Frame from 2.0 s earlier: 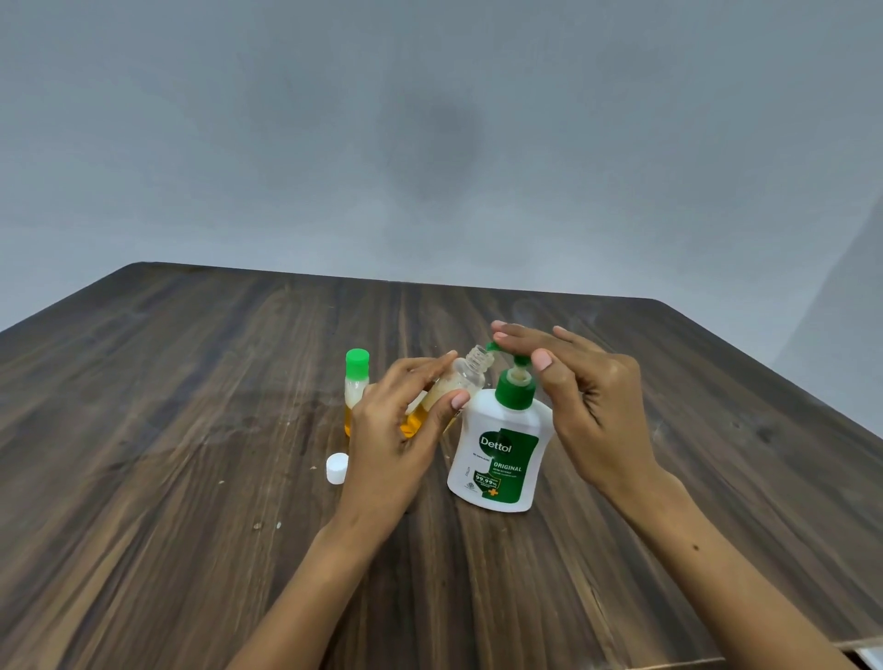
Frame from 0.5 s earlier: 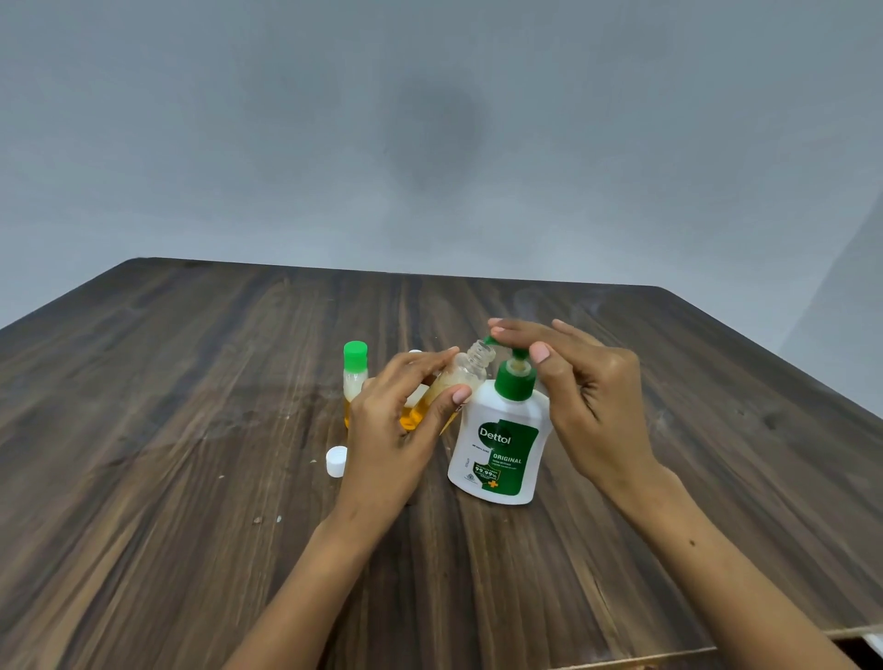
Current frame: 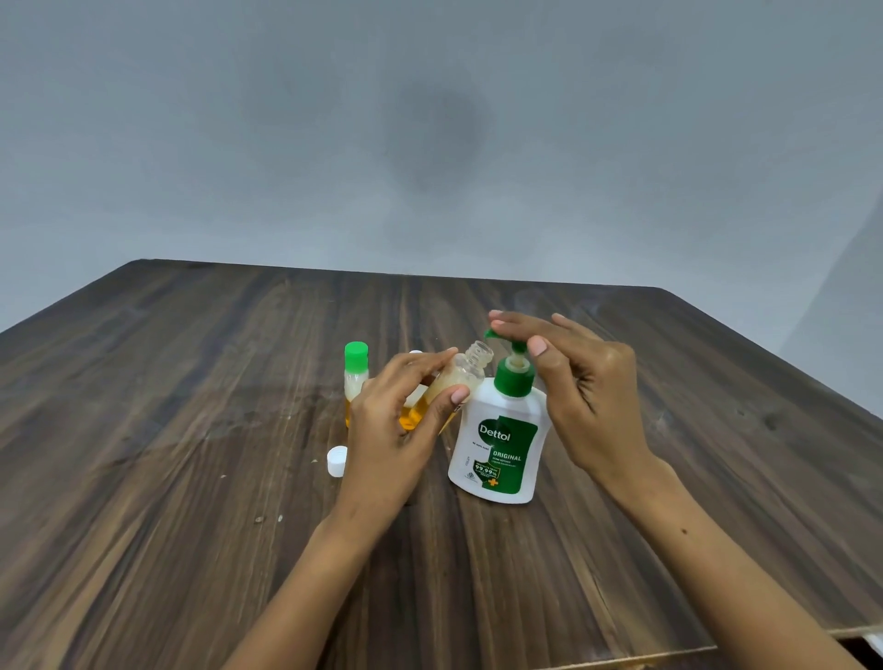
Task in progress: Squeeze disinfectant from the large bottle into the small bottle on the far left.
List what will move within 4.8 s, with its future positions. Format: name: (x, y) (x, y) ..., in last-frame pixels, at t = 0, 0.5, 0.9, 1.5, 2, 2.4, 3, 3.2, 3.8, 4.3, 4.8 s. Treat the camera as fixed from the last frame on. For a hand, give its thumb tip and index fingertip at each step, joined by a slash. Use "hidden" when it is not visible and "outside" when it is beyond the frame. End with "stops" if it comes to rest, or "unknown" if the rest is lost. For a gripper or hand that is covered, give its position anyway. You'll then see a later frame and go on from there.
right hand: (544, 328)/(501, 322) (541, 335)/(497, 332) (542, 342)/(499, 335) (536, 352)/(501, 337) (541, 339)/(501, 332) (539, 334)/(501, 331) (539, 340)/(501, 338) (539, 340)/(501, 336) (542, 336)/(504, 333) (538, 340)/(500, 337) (538, 346)/(501, 342)

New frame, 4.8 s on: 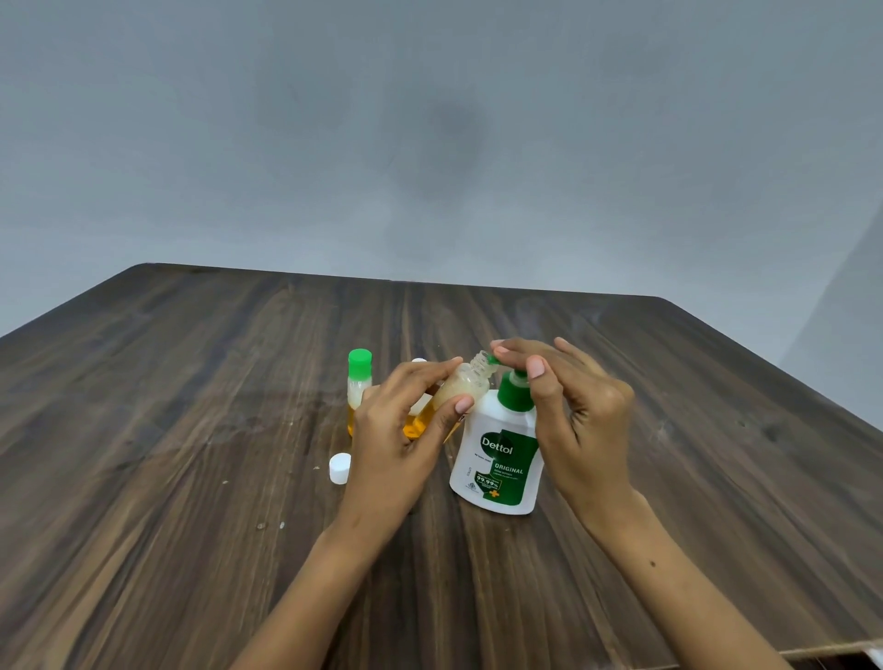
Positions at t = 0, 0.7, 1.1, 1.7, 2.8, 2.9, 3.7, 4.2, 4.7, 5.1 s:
right hand: (542, 356)/(505, 351) (542, 344)/(503, 343) (544, 338)/(505, 337) (542, 354)/(505, 347) (537, 353)/(502, 350) (540, 351)/(505, 347) (543, 351)/(505, 348) (543, 346)/(505, 342) stops

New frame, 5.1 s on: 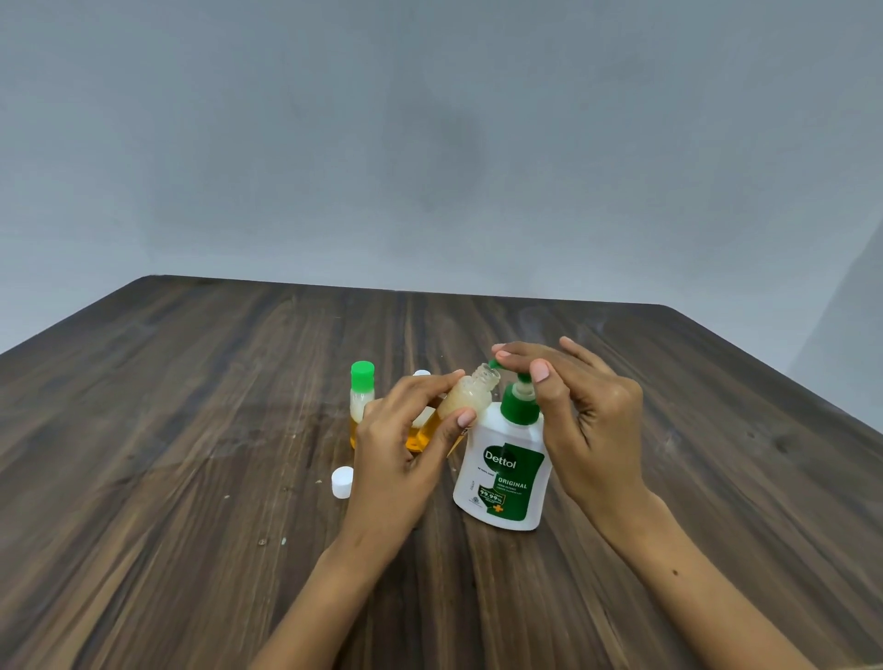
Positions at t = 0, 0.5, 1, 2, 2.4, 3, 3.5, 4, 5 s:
right hand: (544, 358)/(506, 353) (540, 360)/(505, 358) (542, 364)/(507, 359) (538, 378)/(506, 352) (535, 373)/(500, 360) (542, 360)/(501, 354) stops

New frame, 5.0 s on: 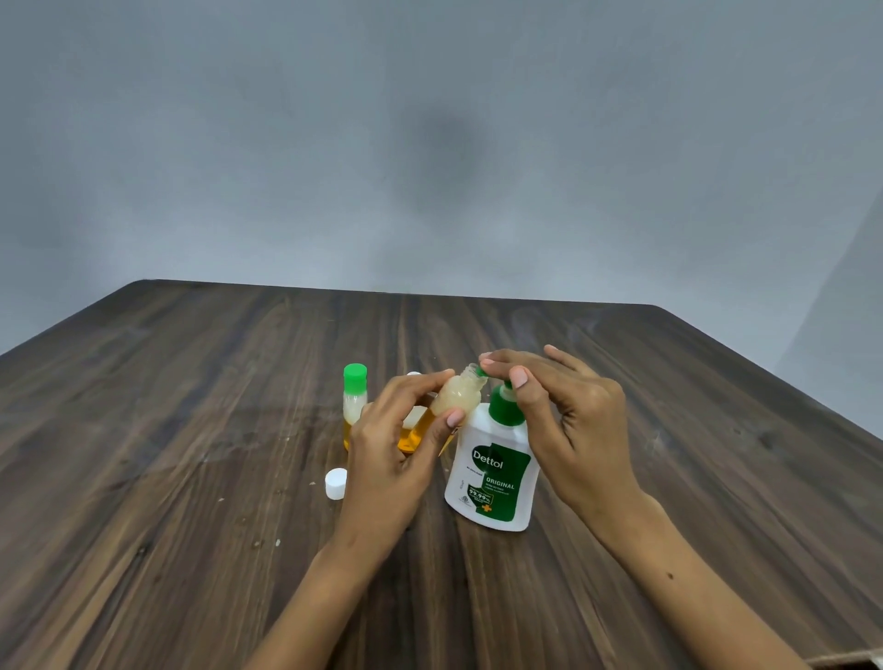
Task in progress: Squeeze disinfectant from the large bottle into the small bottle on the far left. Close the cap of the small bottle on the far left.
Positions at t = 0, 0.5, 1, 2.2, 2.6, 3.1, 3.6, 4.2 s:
small clear bottle with orange label: (441, 409) (444, 410) (440, 407) (258, 491) (272, 511) stops
white bottle cap: (335, 483) (335, 483) (335, 483) (333, 488) (327, 471) (278, 468) (296, 435) (304, 447)
left hand: (457, 406)/(455, 377) (460, 412)/(457, 378) (456, 408)/(450, 374) (267, 487)/(258, 451) (290, 511)/(272, 468) (298, 521)/(279, 479) stops
right hand: (524, 362)/(490, 360) (529, 367)/(490, 363) (529, 364)/(492, 353) (334, 481)/(317, 462) (325, 470)/(318, 447) (281, 462)/(261, 436) (282, 446)/(284, 421) (295, 465)/(271, 434)

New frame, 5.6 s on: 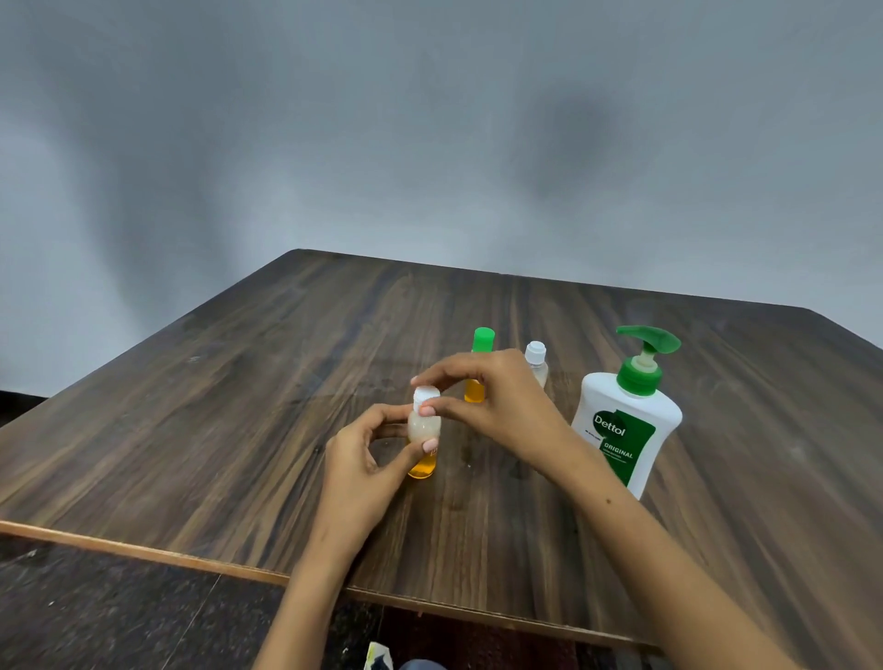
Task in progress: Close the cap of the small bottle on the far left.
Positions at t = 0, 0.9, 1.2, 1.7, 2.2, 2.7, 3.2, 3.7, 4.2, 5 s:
small clear bottle with orange label: (424, 438) (423, 438) (424, 438) (423, 438) (424, 440) (426, 439) (426, 440) (437, 390) (434, 371) (436, 374)
white bottle cap: (426, 398) (425, 398) (427, 400) (425, 398) (425, 408) (429, 402) (427, 403) (440, 357) (436, 341) (438, 341)
left hand: (435, 443)/(423, 413) (438, 441)/(423, 413) (444, 444)/(425, 415) (445, 442)/(423, 413) (436, 443)/(424, 415) (435, 441)/(424, 410) (443, 440)/(432, 405) (449, 395)/(441, 368) (441, 376)/(434, 345) (433, 418)/(425, 386)
right hand: (422, 405)/(416, 383) (415, 407)/(413, 375) (416, 406)/(420, 385) (416, 406)/(407, 371) (425, 411)/(410, 386) (414, 410)/(410, 379) (423, 403)/(418, 383) (494, 419)/(489, 387) (504, 431)/(495, 409) (601, 451)/(648, 408)

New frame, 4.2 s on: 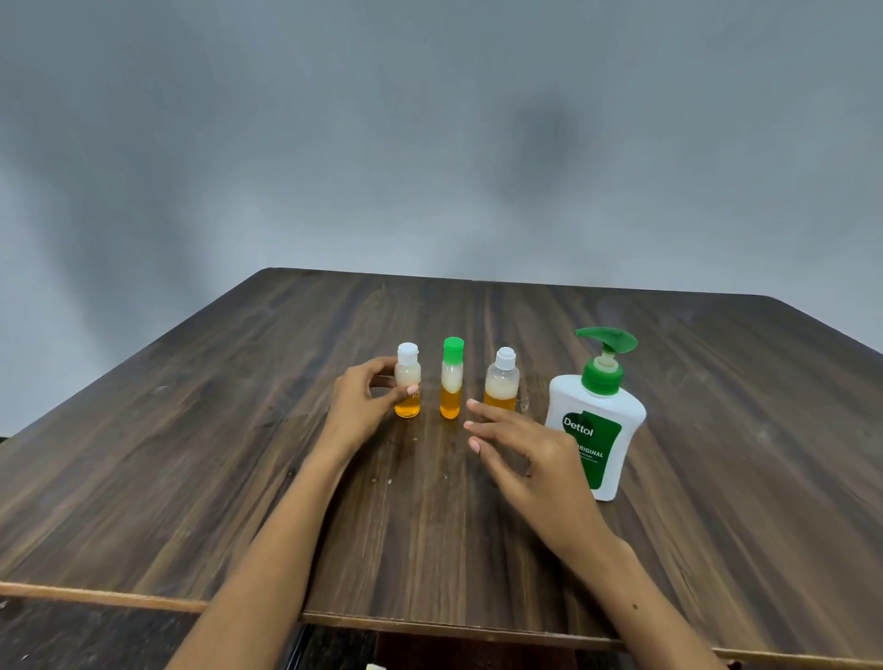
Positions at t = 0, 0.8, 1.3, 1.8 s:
Dettol pump bottle: (592, 428) (587, 429) (571, 377) (573, 376)
left hand: (414, 388)/(406, 357) (406, 432)/(397, 400) (403, 442)/(400, 408) (392, 442)/(390, 411)
right hand: (476, 440)/(466, 418) (573, 452)/(615, 407) (574, 396)/(588, 363) (579, 396)/(587, 364)

